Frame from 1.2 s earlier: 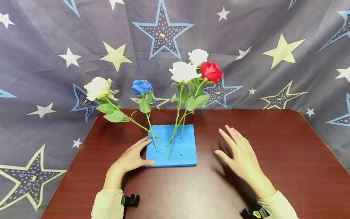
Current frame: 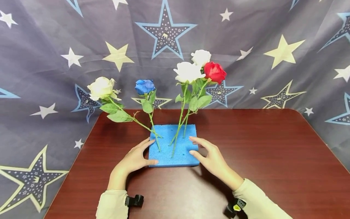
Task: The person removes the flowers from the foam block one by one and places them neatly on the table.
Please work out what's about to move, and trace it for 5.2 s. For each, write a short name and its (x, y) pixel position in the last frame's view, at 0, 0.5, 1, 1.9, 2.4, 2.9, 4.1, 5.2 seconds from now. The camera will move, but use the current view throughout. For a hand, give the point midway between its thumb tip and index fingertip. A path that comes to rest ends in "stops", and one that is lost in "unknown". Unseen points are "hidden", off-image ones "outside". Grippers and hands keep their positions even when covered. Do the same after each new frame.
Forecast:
white artificial rose: (183, 103) (183, 103) (183, 103) (183, 104) (182, 103) (183, 101) (203, 100) (238, 112)
right hand: (186, 145) (177, 143) (174, 145) (168, 144) (168, 143) (168, 141) (192, 141) (224, 152)

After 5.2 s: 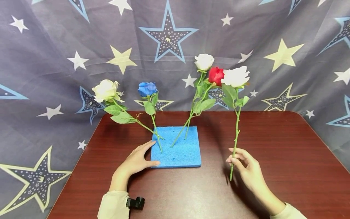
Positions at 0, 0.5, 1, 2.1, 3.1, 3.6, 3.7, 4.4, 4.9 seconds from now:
white artificial rose: (239, 114) (243, 121) (228, 125) (219, 131) (217, 134) stops
right hand: (225, 154) (230, 158) (224, 161) (218, 156) (219, 149) (204, 145) (201, 145) (183, 140) (179, 135)

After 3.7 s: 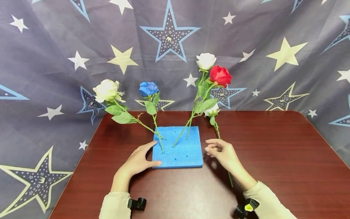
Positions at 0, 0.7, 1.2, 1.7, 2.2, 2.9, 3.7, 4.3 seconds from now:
red artificial rose: (202, 103) (202, 103) (202, 103) (200, 102) (204, 104) (204, 105) (215, 107) (220, 107)
right hand: (202, 145) (185, 140) (181, 135) (177, 133) (177, 134) (177, 135) (180, 133) (186, 138)

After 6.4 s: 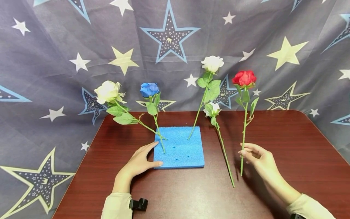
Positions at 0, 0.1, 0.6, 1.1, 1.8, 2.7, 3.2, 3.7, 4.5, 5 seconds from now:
red artificial rose: (247, 111) (247, 112) (245, 122) (243, 132) (242, 135) (239, 136) stops
right hand: (235, 149) (236, 149) (241, 155) (244, 161) (244, 161) (243, 162) (243, 161) (244, 155) (227, 155) (213, 154)

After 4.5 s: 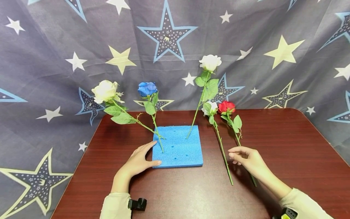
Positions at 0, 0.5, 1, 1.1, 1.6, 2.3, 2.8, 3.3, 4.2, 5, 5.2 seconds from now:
right hand: (225, 153) (212, 153) (199, 153) (196, 152) (186, 149) (172, 146) (165, 141) (161, 139) (156, 139) stops

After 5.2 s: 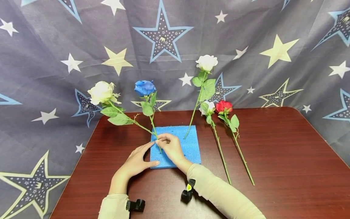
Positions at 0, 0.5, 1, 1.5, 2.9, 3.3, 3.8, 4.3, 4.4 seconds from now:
blue artificial rose: (150, 113) (154, 111) (154, 110) (156, 111) (175, 116) (186, 119) (196, 125) (206, 132) (209, 132)
right hand: (154, 139) (154, 137) (155, 136) (156, 138) (183, 146) (193, 149) (203, 153) (215, 158) (219, 158)

